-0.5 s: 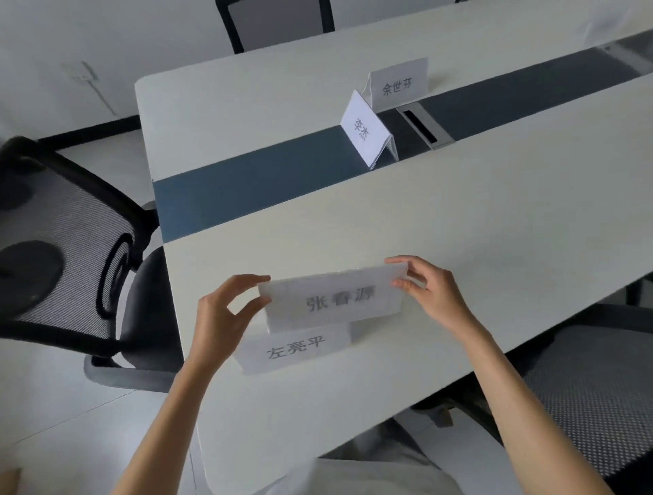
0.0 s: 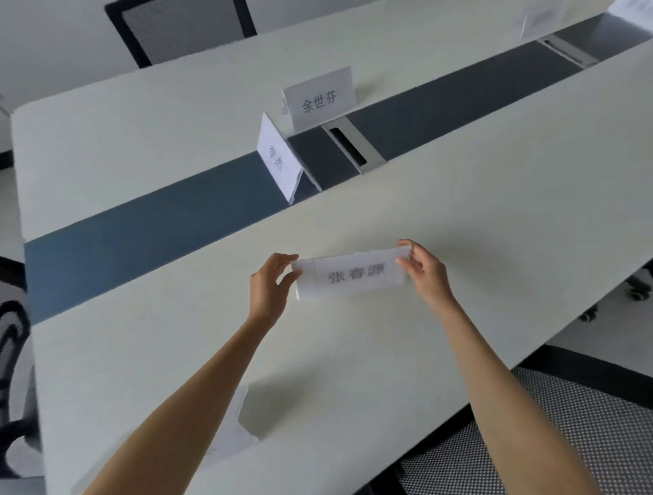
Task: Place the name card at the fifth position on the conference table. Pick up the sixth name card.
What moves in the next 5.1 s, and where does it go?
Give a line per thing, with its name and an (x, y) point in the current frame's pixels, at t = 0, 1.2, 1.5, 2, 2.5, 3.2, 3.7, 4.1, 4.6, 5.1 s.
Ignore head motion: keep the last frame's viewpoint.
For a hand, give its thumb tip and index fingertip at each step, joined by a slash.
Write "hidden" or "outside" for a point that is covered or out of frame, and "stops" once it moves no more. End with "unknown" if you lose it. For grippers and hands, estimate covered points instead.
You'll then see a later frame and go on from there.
white name card reading 张春源: (353, 272) (379, 184) (382, 174) (390, 171) stops
white name card reading 左亮平: (227, 431) (227, 431) (227, 431) (227, 431) (227, 431) outside outside outside outside outside
left hand: (297, 271)/(298, 262) (357, 226)/(344, 195) (360, 218)/(350, 186) (291, 261)/(305, 255) (120, 416)/(139, 396) outside outside outside outside outside
right hand: (398, 260)/(397, 247) (424, 198)/(422, 177) (425, 190)/(421, 169) (351, 287)/(345, 272) (231, 470)/(217, 388) outside outside outside outside outside

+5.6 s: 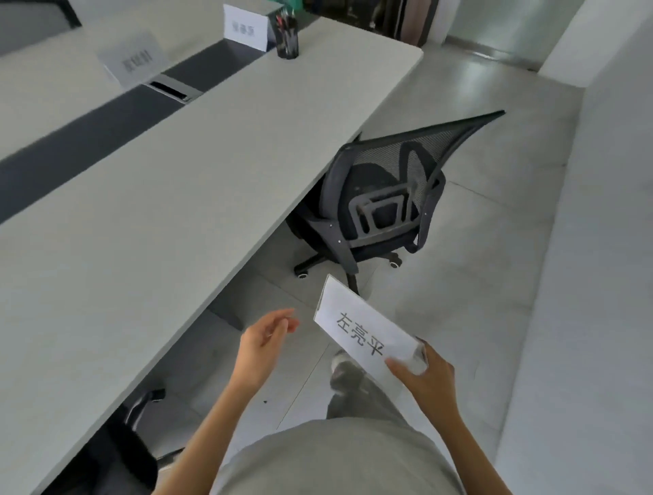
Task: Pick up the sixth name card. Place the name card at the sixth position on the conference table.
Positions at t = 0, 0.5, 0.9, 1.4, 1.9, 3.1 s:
white name card reading 左亮平: (366, 332) (222, 187) (182, 176) (211, 136) (229, 129) (216, 112)
left hand: (284, 322)/(297, 312) (188, 246)/(193, 229) (127, 166)/(128, 170) (174, 133)/(174, 132) (205, 126)/(205, 121) (208, 118)/(190, 109)
right hand: (385, 359)/(398, 339) (245, 172)/(246, 162) (197, 138)/(197, 138) (228, 108)/(224, 98) (243, 102)/(238, 90) (250, 92)/(241, 83)

